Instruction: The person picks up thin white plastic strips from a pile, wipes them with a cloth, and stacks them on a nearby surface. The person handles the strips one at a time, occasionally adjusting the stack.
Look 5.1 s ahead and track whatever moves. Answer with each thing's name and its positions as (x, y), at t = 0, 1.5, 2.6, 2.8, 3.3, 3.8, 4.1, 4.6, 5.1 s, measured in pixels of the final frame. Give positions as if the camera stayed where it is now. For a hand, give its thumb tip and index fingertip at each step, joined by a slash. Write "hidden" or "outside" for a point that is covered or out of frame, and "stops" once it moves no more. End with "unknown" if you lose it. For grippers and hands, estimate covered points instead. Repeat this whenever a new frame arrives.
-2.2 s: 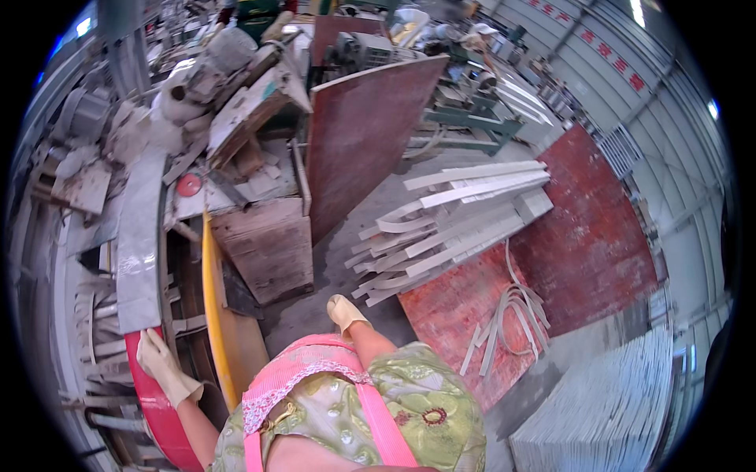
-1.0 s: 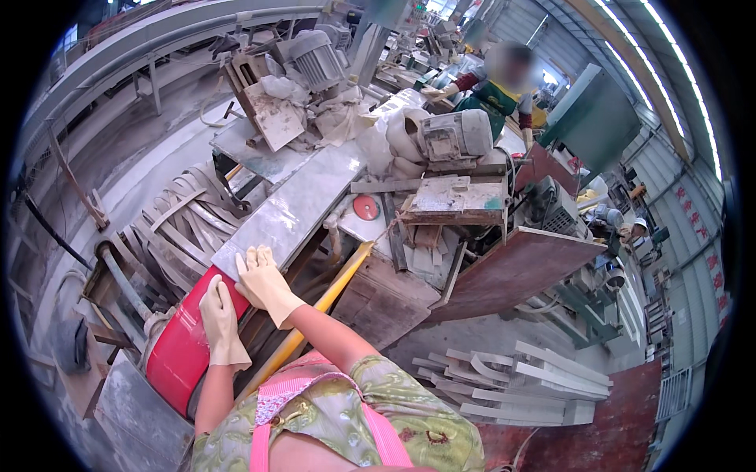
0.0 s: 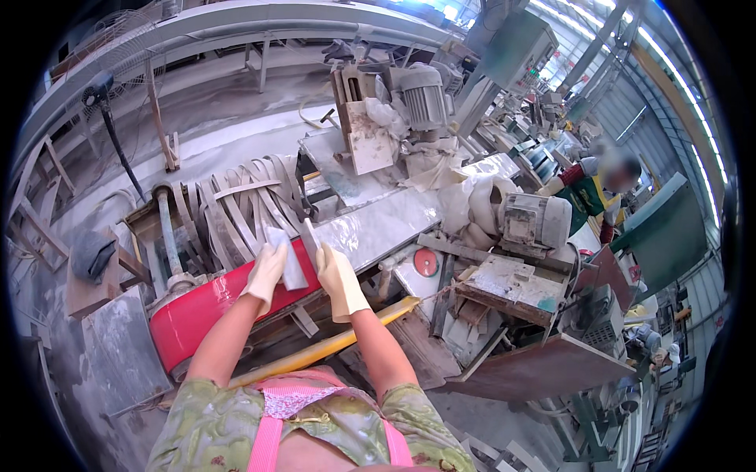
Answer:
stack of small gray tiles: (287, 258) (320, 242) (338, 227) (336, 224) (331, 231) (326, 237) stops
small gray rectangular tile: hidden hidden hidden hidden hidden (388, 210) (354, 229) hidden hidden
small gray rectangular tile: hidden hidden hidden hidden hidden hidden hidden (399, 213) (380, 216)
left hand: (282, 245)/(282, 255) (319, 239)/(302, 235) (353, 230)/(312, 215) (350, 230)/(311, 216) (350, 225)/(313, 214) (343, 236)/(302, 218) (343, 234)/(302, 216) (339, 240)/(300, 218) (334, 239)/(294, 217)
right hand: (317, 253)/(317, 248) (346, 236)/(349, 238) (366, 232)/(368, 225) (379, 237)/(394, 216) (360, 239)/(353, 242) (387, 220)/(397, 212) (373, 224)/(364, 234) (391, 219)/(410, 202) (393, 209)/(382, 217)

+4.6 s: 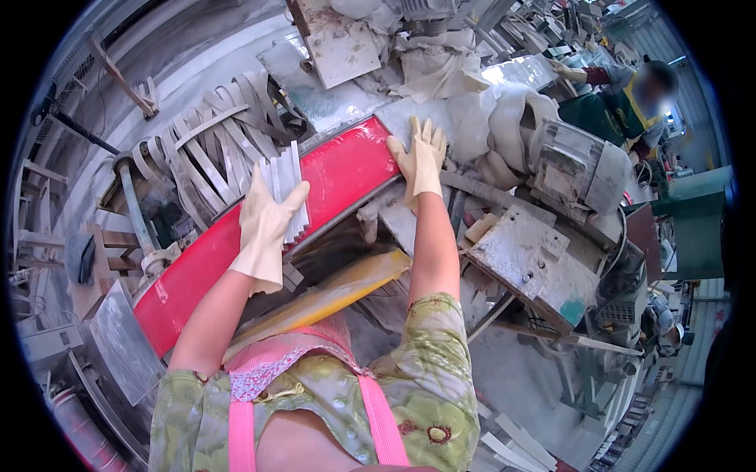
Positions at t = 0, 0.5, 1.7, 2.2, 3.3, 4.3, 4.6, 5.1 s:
stack of small gray tiles: (285, 186) (286, 185) (235, 248) (219, 250) (223, 245) (224, 240) (209, 236) (315, 366)
small gray rectangular tile: (396, 132) (364, 144) hidden hidden hidden hidden hidden hidden
left hand: (304, 189)/(255, 163) (298, 187)/(250, 162) (226, 271)/(237, 208) (188, 261)/(174, 237) (225, 280)/(205, 212) (223, 258)/(213, 211) (211, 255)/(208, 208) (307, 382)/(317, 342)
right hand: (385, 141)/(412, 117) (380, 135)/(368, 143) (208, 293)/(211, 292) (249, 228)/(247, 205) (233, 234)/(240, 208) (284, 310)/(299, 282) (352, 394)/(355, 386) (346, 435)/(344, 432)

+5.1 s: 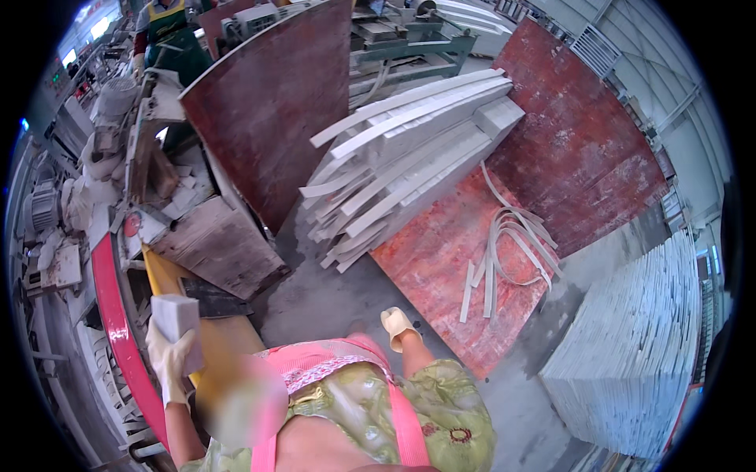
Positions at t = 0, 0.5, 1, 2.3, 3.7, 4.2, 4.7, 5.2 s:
stack of small gray tiles: (177, 326) (341, 224) (421, 189) (478, 135) (479, 126) stops
left hand: (185, 336)/(159, 318) (345, 247)/(323, 211) (416, 208)/(404, 174) (464, 137)/(485, 126) (457, 111)/(462, 102) (457, 112)/(462, 103) (465, 115)/(470, 108) (426, 205)/(425, 206)
right hand: (380, 313)/(382, 315) (444, 321)/(440, 326) (461, 362)/(455, 366) (480, 281)/(472, 284) (495, 138)/(496, 141) (499, 139)/(494, 145) (509, 277)/(509, 285) (467, 312)/(467, 319)

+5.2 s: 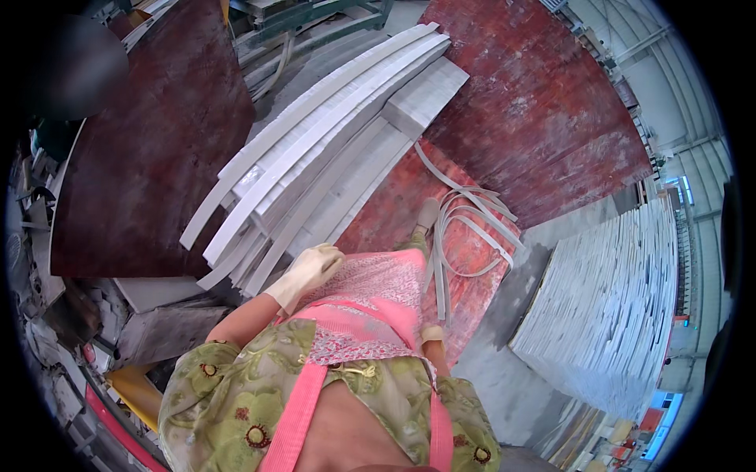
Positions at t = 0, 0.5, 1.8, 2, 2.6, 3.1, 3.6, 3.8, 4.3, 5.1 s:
long thin white strip: hidden hidden hidden hidden (471, 197) (471, 197) (471, 197) (471, 197) (471, 197) (453, 191)
left hand: (343, 262)/(343, 261) (318, 278)/(310, 291) (261, 373)/(263, 380) (261, 356)/(261, 363) (313, 304)/(308, 308) (291, 308)/(287, 314) (331, 284)/(327, 288) (326, 277)/(323, 280) (391, 217)/(382, 218) (366, 191)/(369, 178)
right hand: (422, 325)/(423, 329) (431, 329)/(429, 333) (401, 322)/(399, 326) (402, 326)/(399, 331) (419, 370)/(415, 371) (438, 352)/(432, 354) (463, 361)/(458, 362) (487, 328)/(483, 327) (425, 237)/(419, 234) (421, 231)/(415, 233)

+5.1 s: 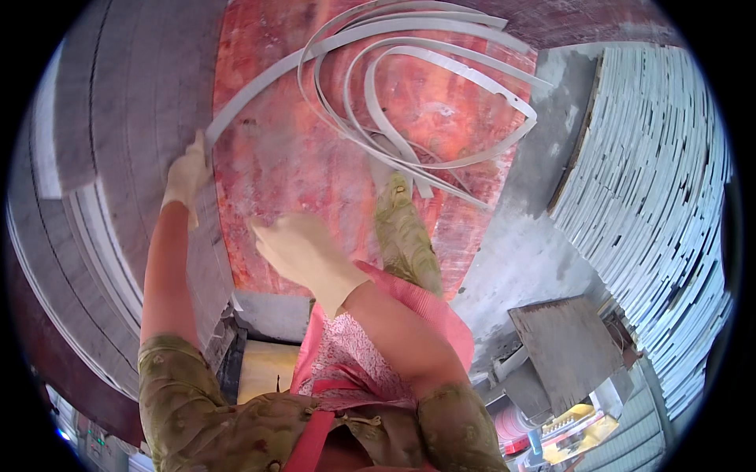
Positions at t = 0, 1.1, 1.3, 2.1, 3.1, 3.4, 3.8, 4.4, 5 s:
long thin white strip: (348, 37) (290, 167) (290, 170) (293, 175) (251, 173) (254, 187) (249, 193) (245, 196) (243, 176)
long thin white strip: hidden (285, 182) (285, 182) (318, 171) (201, 219) (214, 224) (223, 225) (243, 202) (259, 214)
long thin white strip: hidden hidden hidden hidden hidden hidden (321, 168) (321, 168) (344, 163)
left hand: (205, 159)/(199, 132) (258, 302)/(269, 304) (256, 296)/(270, 303) (256, 317)/(268, 322) (256, 308)/(285, 304) (259, 296)/(269, 277) (255, 306)/(270, 304) (261, 314)/(272, 306) (260, 305)/(261, 300)
right hand: (265, 239)/(267, 232) (333, 162)/(337, 147) (344, 141)/(353, 135) (372, 165)/(380, 159) (238, 193)/(251, 194) (240, 213)/(236, 215) (242, 217)/(235, 214) (293, 179)/(291, 152) (386, 181)/(396, 177)

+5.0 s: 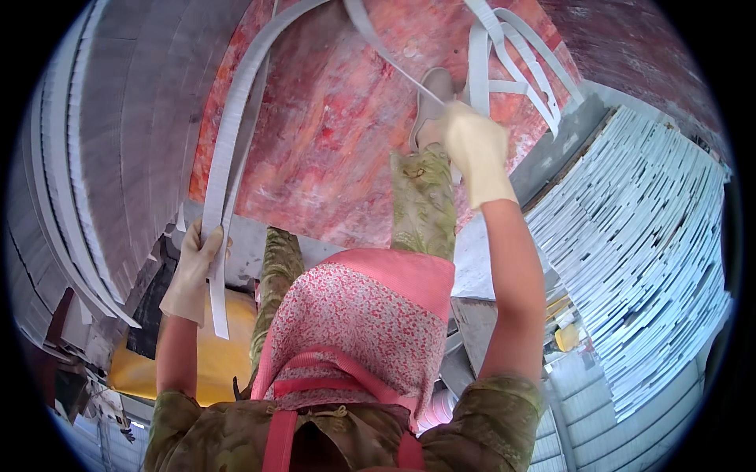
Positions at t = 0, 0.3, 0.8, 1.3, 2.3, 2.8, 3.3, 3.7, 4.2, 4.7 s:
long thin white strip: (255, 57) (288, 58) (291, 59) (289, 62) (276, 77) (306, 67) (306, 73) (272, 63) (303, 78) (322, 67)
long thin white strip: (254, 109) (254, 80) (251, 87) (247, 85) (249, 77) (276, 85) (276, 75) (241, 104) (231, 114) (231, 114)
long thin white strip: (413, 80) (448, 77) (436, 90) (433, 95) hidden hidden hidden hidden hidden hidden
bunch of curled white strips: (514, 61) (514, 61) (514, 61) (514, 61) (501, 104) (506, 90) (520, 122) (510, 112) (459, 113) (459, 113)
left hand: (220, 229)/(220, 222) (219, 243)/(217, 234) (217, 240)/(215, 233) (217, 255)/(216, 247) (211, 258)/(211, 253) (224, 243)/(224, 236) (229, 245)/(228, 236) (200, 214)/(197, 205) (257, 213)/(268, 221) (265, 203)/(265, 200)
right hand: (446, 120)/(454, 121) (486, 176)/(484, 182) (507, 172)/(507, 169) (485, 76)/(506, 48) (410, 85)/(410, 62) (512, 114)/(515, 100) (510, 237)/(505, 234) (464, 188)/(458, 181) (332, 166)/(334, 149) (288, 191)/(294, 172)

